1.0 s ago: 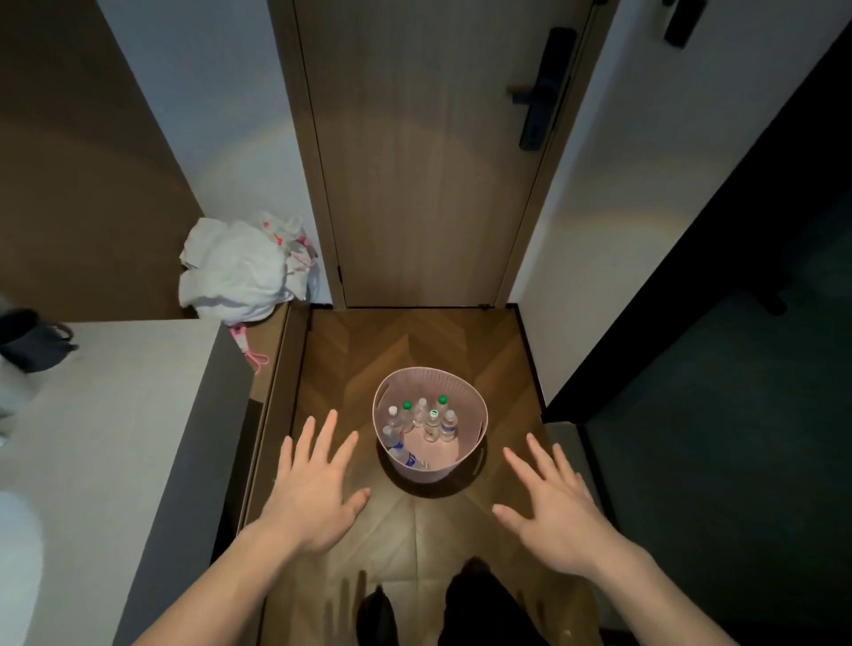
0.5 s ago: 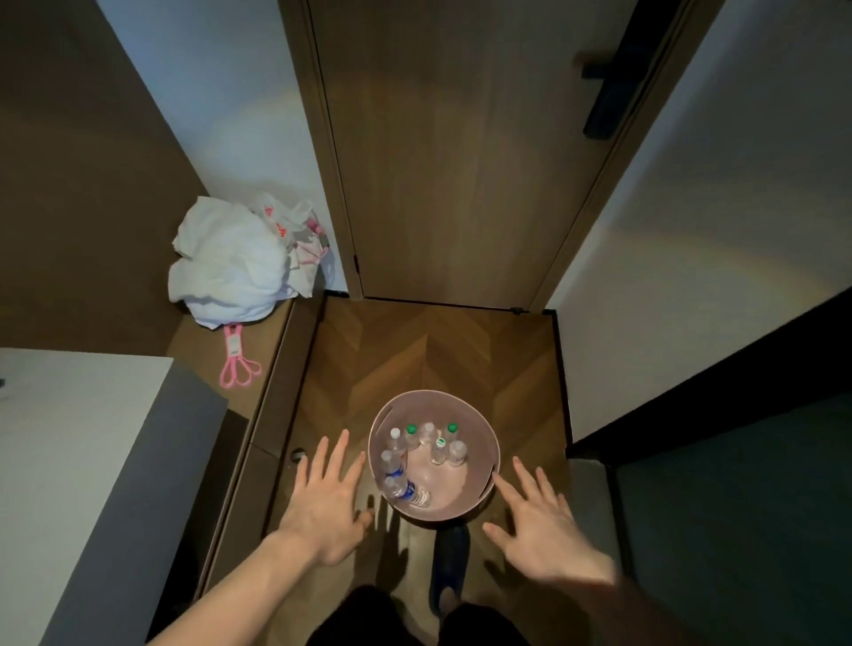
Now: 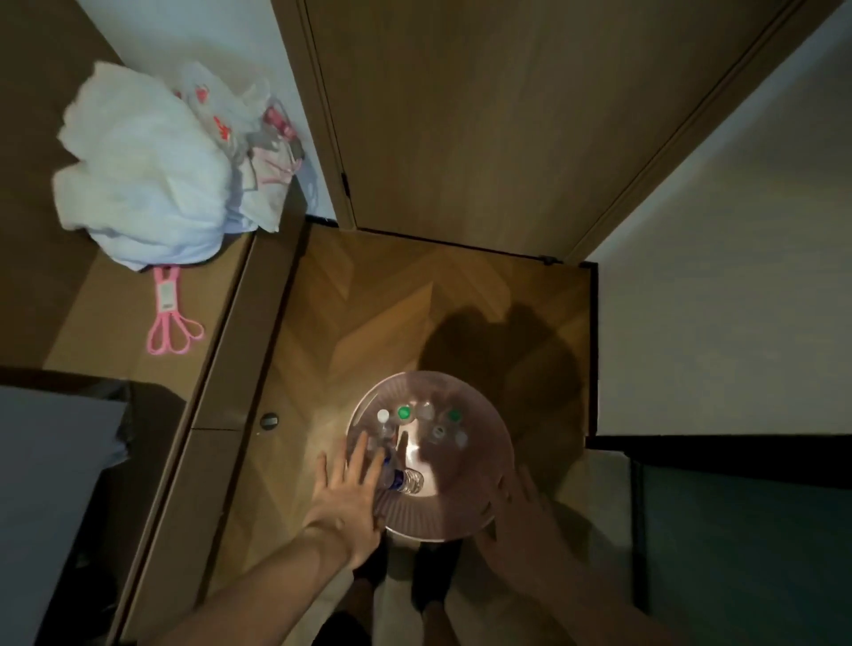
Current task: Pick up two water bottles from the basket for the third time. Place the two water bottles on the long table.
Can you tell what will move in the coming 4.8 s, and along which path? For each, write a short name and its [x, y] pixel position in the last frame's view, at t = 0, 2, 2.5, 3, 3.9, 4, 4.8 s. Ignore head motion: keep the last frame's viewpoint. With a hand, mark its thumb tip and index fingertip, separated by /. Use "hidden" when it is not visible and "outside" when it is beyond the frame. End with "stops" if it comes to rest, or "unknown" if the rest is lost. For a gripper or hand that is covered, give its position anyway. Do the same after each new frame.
red-label water bottle with white cap: [386, 426] [327, 442] outside hidden hidden hidden hidden
clear water bottle with green cap: [405, 422] [406, 430] [343, 607] hidden hidden hidden hidden
left hand: [385, 508]/[377, 440] [334, 465]/[339, 460] outside unknown
right hand: [471, 516]/[473, 475] [399, 440]/[404, 422] outside/[316, 631] unknown

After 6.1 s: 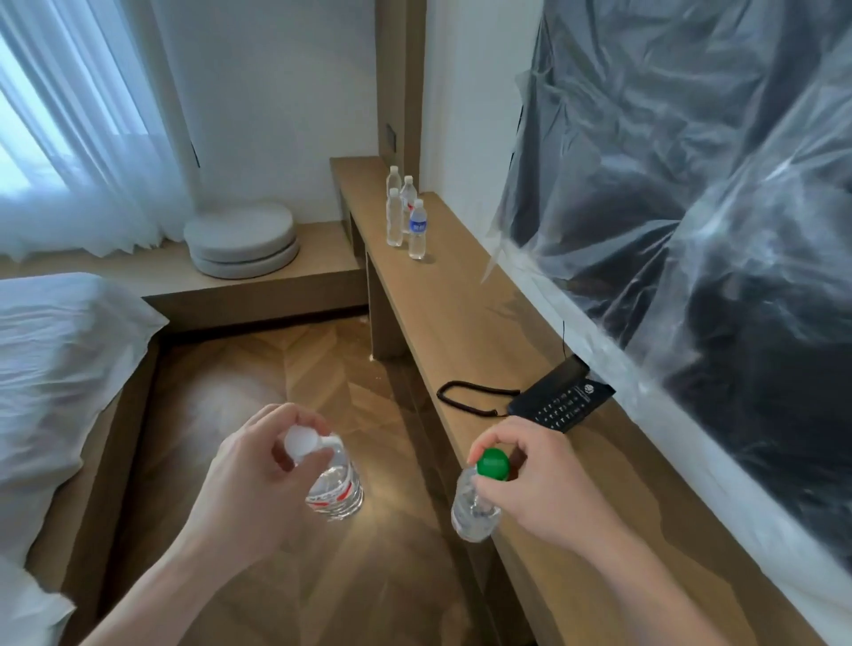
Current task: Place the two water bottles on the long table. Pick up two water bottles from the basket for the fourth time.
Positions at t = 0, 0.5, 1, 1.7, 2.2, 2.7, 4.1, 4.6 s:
red-label water bottle with white cap: [328, 477] [284, 315] [283, 234] [338, 175] [366, 178] [382, 185] hidden hidden
clear water bottle with green cap: [481, 498] [390, 334] [366, 266] [414, 206] [427, 206] [427, 212] hidden hidden
left hand: [330, 452]/[327, 442] [294, 302]/[290, 292] [294, 221]/[293, 212] [342, 166]/[342, 160] [371, 171]/[370, 167] [386, 183]/[385, 178] [376, 286]/[403, 291] [415, 438]/[476, 458]
right hand: [481, 486]/[475, 467] [393, 325]/[394, 313] [370, 253]/[372, 245] [416, 202]/[416, 194] [433, 204]/[431, 196] [434, 214]/[432, 205] [314, 330]/[345, 354] [292, 494]/[304, 585]

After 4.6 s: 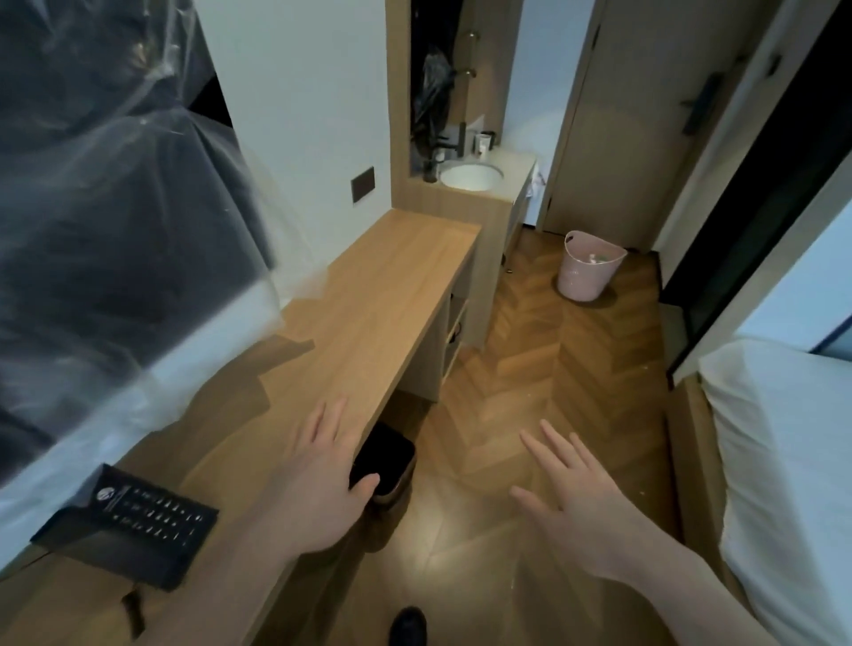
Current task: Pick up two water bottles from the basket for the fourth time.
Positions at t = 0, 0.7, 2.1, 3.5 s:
left hand: [379, 461]/[362, 396] [475, 314]/[467, 279] [557, 194]/[557, 179] [603, 164]/[599, 160]
right hand: [509, 481]/[519, 422] [565, 345]/[577, 321] [605, 209]/[613, 201] [637, 169]/[640, 166]

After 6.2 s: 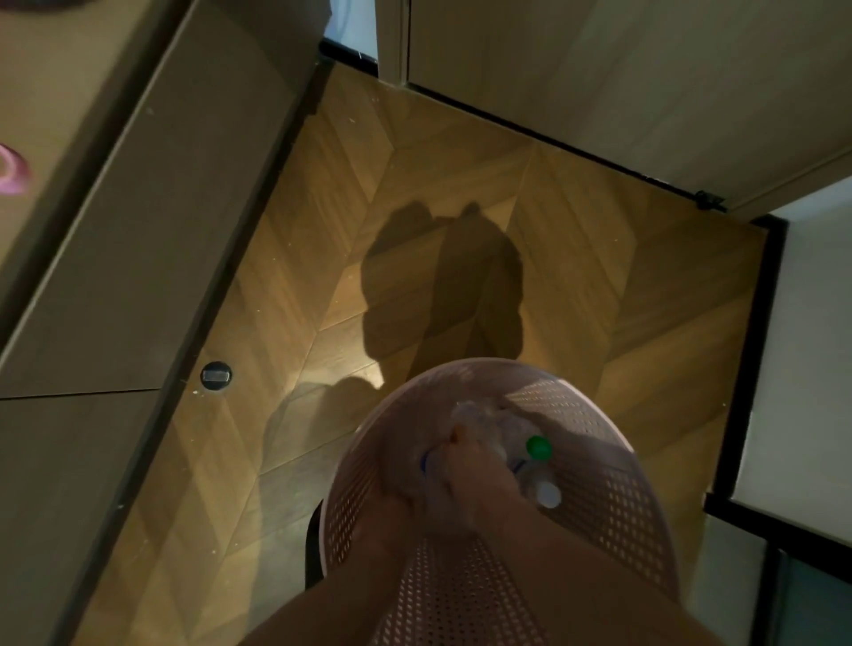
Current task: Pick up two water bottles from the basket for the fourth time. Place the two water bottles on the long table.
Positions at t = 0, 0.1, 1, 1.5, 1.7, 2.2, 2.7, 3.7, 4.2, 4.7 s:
right hand: [439, 474]/[442, 458] [449, 471]/[443, 440] unknown

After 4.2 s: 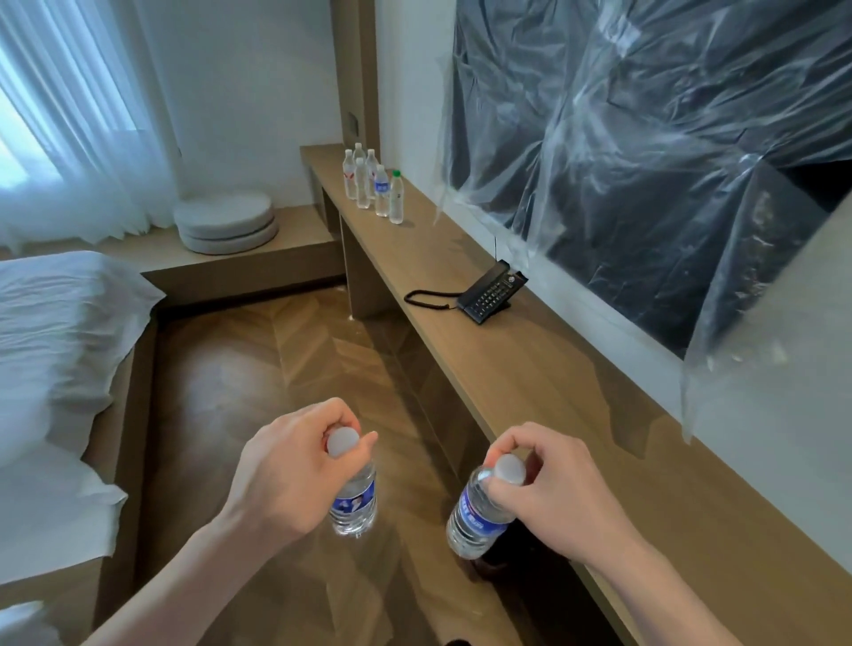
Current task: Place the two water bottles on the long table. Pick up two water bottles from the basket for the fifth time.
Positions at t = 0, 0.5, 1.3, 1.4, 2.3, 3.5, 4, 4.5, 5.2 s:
blue-label water bottle with white cap: [350, 486] [354, 314] [304, 208] [296, 196] [335, 153] [366, 159] [366, 160] [356, 141] hidden
blue-label water bottle with white cap: [483, 510] [432, 320] [355, 206] [345, 197] [372, 152] [378, 164] [376, 156] [371, 149] hidden
left hand: [372, 429]/[348, 441] [361, 294]/[346, 299] [311, 201]/[299, 204] [304, 192]/[293, 194] [341, 151]/[335, 153] [377, 171]/[376, 172] [373, 171]/[379, 170] [370, 166]/[384, 161] [384, 235]/[413, 231]
right hand: [491, 484]/[491, 472] [439, 335]/[437, 326] [362, 220]/[363, 215] [353, 213]/[356, 206] [379, 170]/[380, 166] [385, 184]/[384, 178] [379, 173]/[391, 171] [371, 180]/[388, 181] [340, 260]/[362, 277]

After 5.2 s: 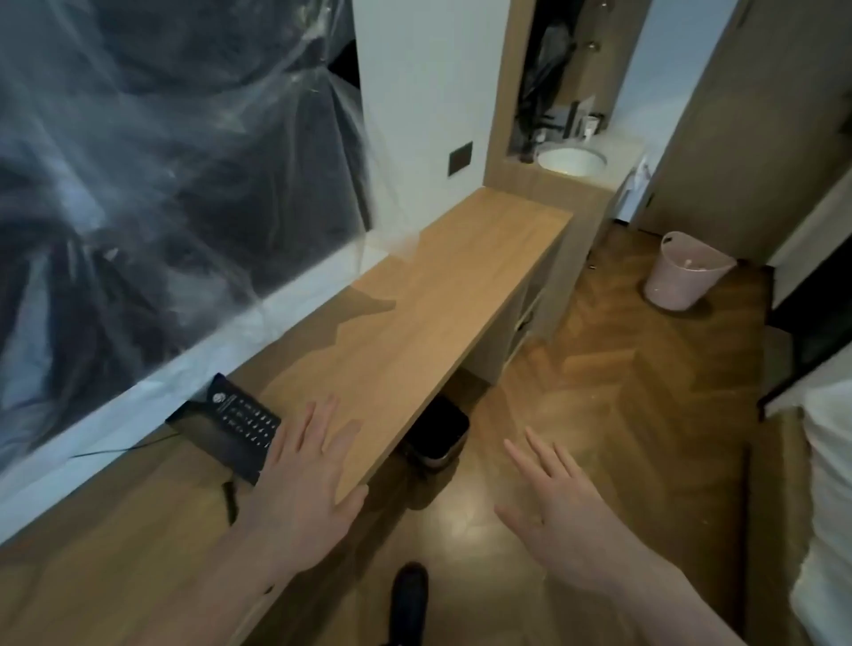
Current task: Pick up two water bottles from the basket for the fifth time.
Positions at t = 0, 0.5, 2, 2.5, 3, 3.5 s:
left hand: [371, 471]/[360, 405] [471, 339]/[468, 291] [687, 222]/[683, 195] [700, 194]/[697, 175] [745, 173]/[736, 158] [741, 168]/[732, 155]
right hand: [495, 494]/[505, 431] [556, 371]/[582, 332] [754, 242]/[769, 234] [772, 221]/[791, 216] [796, 194]/[806, 190] [788, 182]/[796, 178]

